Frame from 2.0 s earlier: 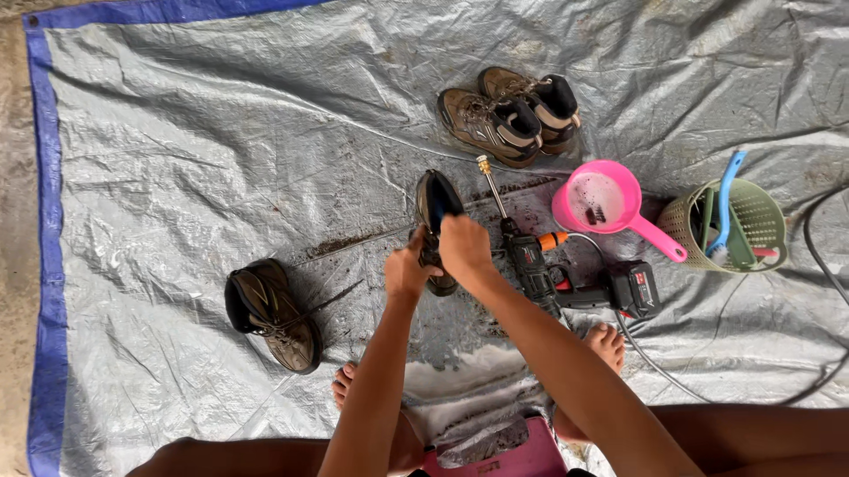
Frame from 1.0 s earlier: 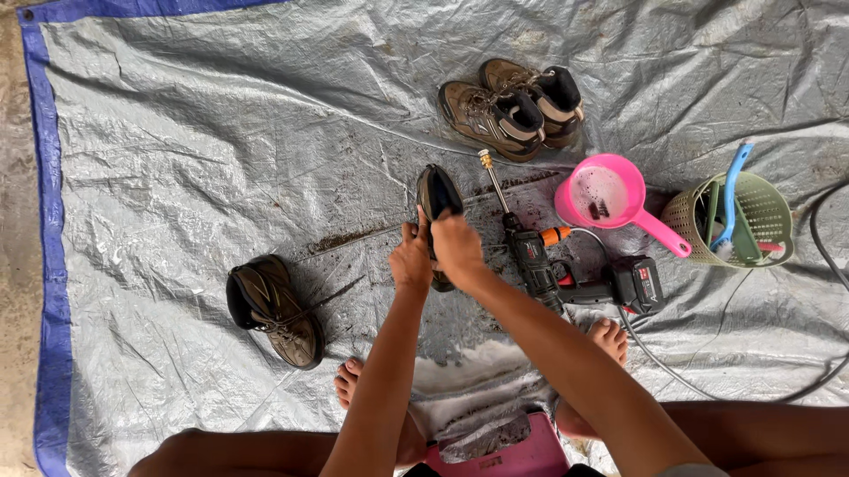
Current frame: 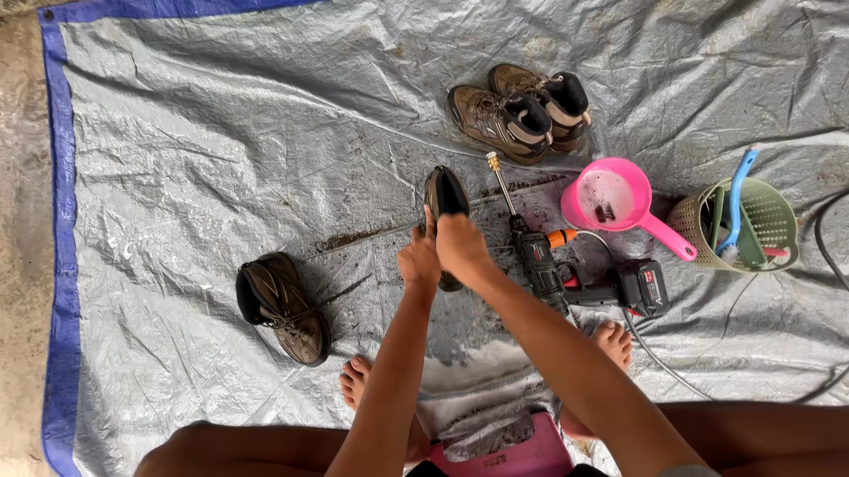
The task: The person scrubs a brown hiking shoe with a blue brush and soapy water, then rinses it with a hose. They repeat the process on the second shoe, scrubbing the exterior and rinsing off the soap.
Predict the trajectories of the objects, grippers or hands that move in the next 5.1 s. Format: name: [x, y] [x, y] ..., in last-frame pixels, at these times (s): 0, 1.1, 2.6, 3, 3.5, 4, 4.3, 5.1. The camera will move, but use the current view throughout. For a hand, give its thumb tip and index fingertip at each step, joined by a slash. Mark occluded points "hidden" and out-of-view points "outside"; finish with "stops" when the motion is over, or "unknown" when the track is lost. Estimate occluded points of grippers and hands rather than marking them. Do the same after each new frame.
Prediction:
left hand: [434, 255]/[429, 217] [428, 254]/[427, 210] [437, 260]/[424, 209] [433, 250]/[424, 206] [433, 252]/[424, 209] [432, 255]/[428, 217] [433, 253]/[421, 200] [433, 260]/[428, 212]
right hand: [442, 243]/[447, 239] [434, 241]/[447, 240] [444, 240]/[450, 235] [441, 232]/[446, 232] [441, 240]/[445, 246] [439, 220]/[442, 224] [440, 242]/[434, 216] [441, 246]/[447, 242]

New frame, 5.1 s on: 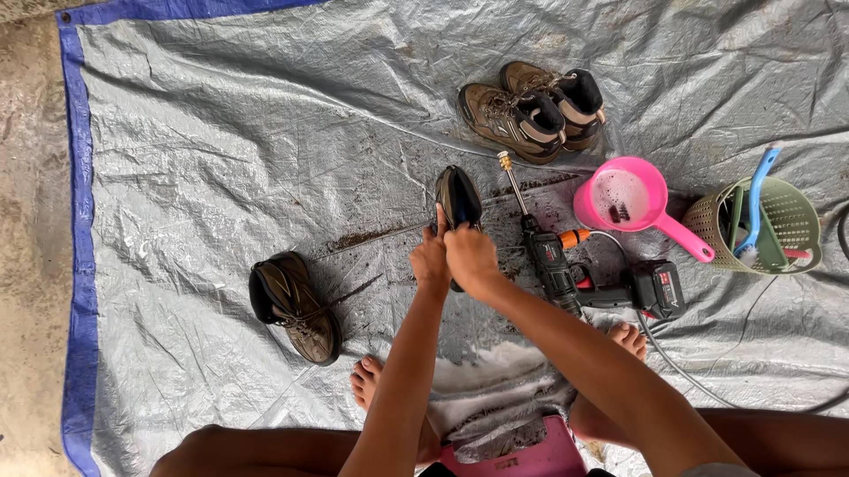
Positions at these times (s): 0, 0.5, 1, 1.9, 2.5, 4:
left hand: [447, 260]/[442, 211] [461, 270]/[437, 206] [462, 269]/[438, 205] [454, 264]/[436, 206] [451, 256]/[438, 208] [460, 268]/[436, 205]
right hand: [456, 247]/[461, 242] [463, 233]/[469, 230] [462, 211]/[469, 219] [453, 210]/[463, 222] [455, 241]/[459, 244] [460, 228]/[463, 226]

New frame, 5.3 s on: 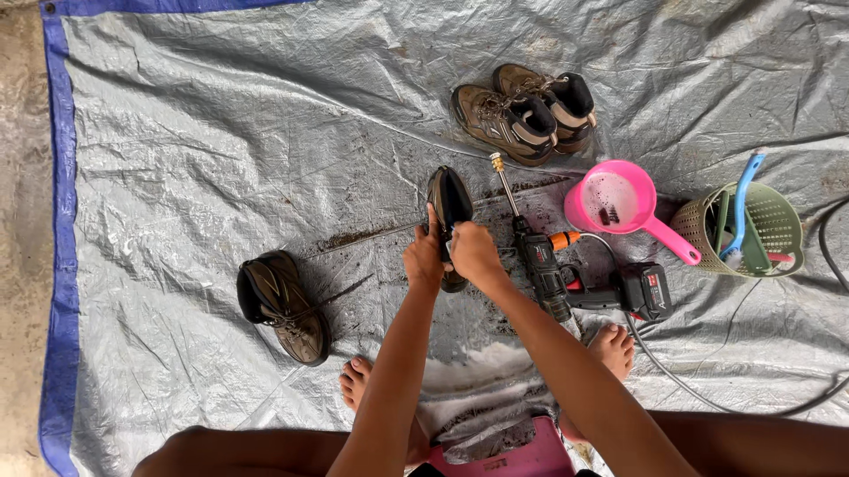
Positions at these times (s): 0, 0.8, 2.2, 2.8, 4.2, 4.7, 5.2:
brown hiking shoe with yellow stripes: [448, 223] [449, 223] [481, 207] [469, 205] [455, 205] stops
blue scrub brush: hidden hidden hidden [615, 211] [496, 225] stops
left hand: [451, 270]/[429, 206] [465, 263]/[427, 209] [477, 247]/[467, 196] [451, 236]/[455, 187] [444, 223]/[442, 187] [439, 249]/[441, 181] [429, 245]/[438, 184]
right hand: [455, 233]/[458, 227] [453, 232]/[461, 236] [602, 212]/[605, 214] [636, 214]/[637, 220] [496, 231]/[497, 227] [491, 228]/[493, 222] [482, 229]/[490, 229]

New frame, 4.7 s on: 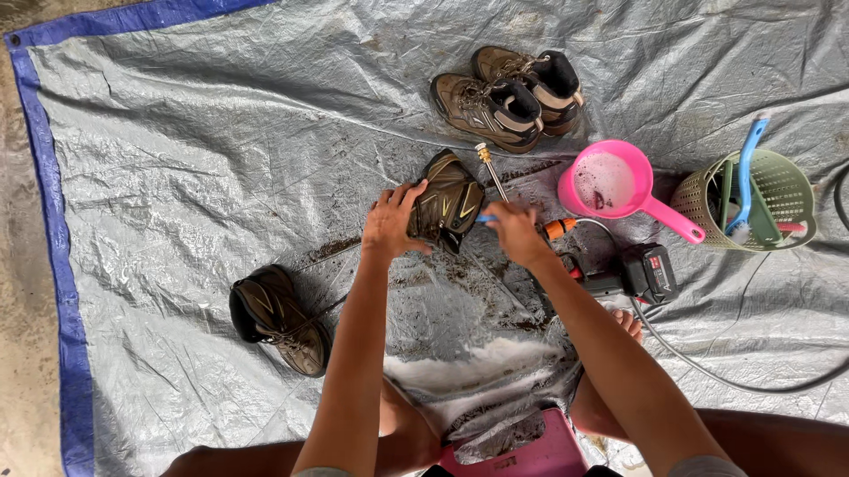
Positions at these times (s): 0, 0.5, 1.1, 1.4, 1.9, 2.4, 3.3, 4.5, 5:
blue scrub brush: [484, 219] [484, 219] [495, 206] [486, 211] [494, 205] [494, 207] [498, 209] [473, 234] [492, 215]
right hand: [483, 223]/[484, 217] [473, 226]/[482, 225] [507, 208]/[514, 208] [487, 214]/[492, 213] [507, 206]/[511, 207] [506, 208]/[511, 209] [518, 214]/[521, 213] [478, 241]/[479, 241] [507, 209]/[511, 212]

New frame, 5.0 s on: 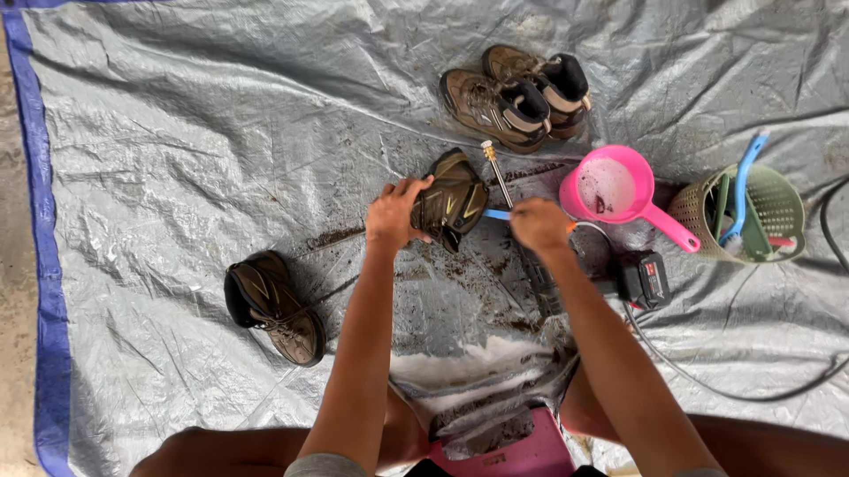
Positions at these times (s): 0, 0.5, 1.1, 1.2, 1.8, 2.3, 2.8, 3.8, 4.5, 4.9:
blue scrub brush: [496, 215] [506, 215] [490, 218] [486, 220] [503, 222] [494, 225] [486, 220] [512, 214] [494, 211] [483, 235]
right hand: [512, 210]/[515, 213] [535, 220]/[534, 216] [491, 218]/[494, 218] [490, 218]/[495, 214] [528, 220]/[538, 224] [508, 224]/[516, 226] [485, 216]/[494, 220] [559, 204]/[557, 217] [496, 213]/[502, 219] [482, 241]/[488, 238]

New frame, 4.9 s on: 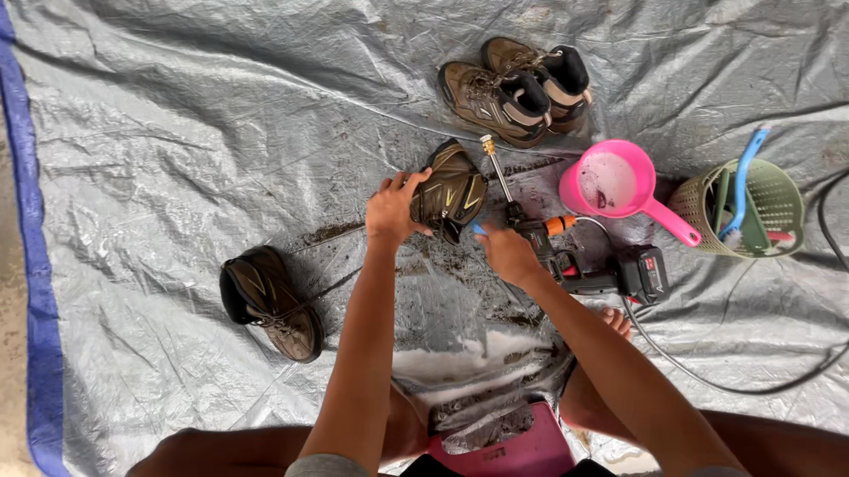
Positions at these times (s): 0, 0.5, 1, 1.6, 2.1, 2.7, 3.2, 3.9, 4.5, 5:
brown hiking shoe with yellow stripes: [447, 191] [446, 191] [447, 192] [445, 191] [446, 191] [445, 190] [445, 189] [433, 210] [421, 213] [420, 213]
blue scrub brush: [478, 229] [492, 209] [483, 225] [483, 227] [494, 220] [490, 217] [494, 196] [483, 196] [470, 213] [462, 195]
left hand: [426, 233]/[426, 174] [427, 232]/[427, 174] [427, 232]/[428, 175] [425, 232]/[425, 174] [426, 230]/[427, 174] [425, 229]/[425, 173] [424, 233]/[423, 174] [426, 254]/[407, 204] [414, 268]/[402, 190] [407, 260]/[404, 188]
right hand: [477, 236]/[483, 232] [485, 218]/[496, 231] [468, 232]/[477, 253] [475, 233]/[489, 251] [487, 231]/[498, 255] [487, 220]/[499, 246] [492, 198]/[512, 212] [483, 197]/[509, 205] [463, 209]/[487, 222] [462, 196]/[488, 207]

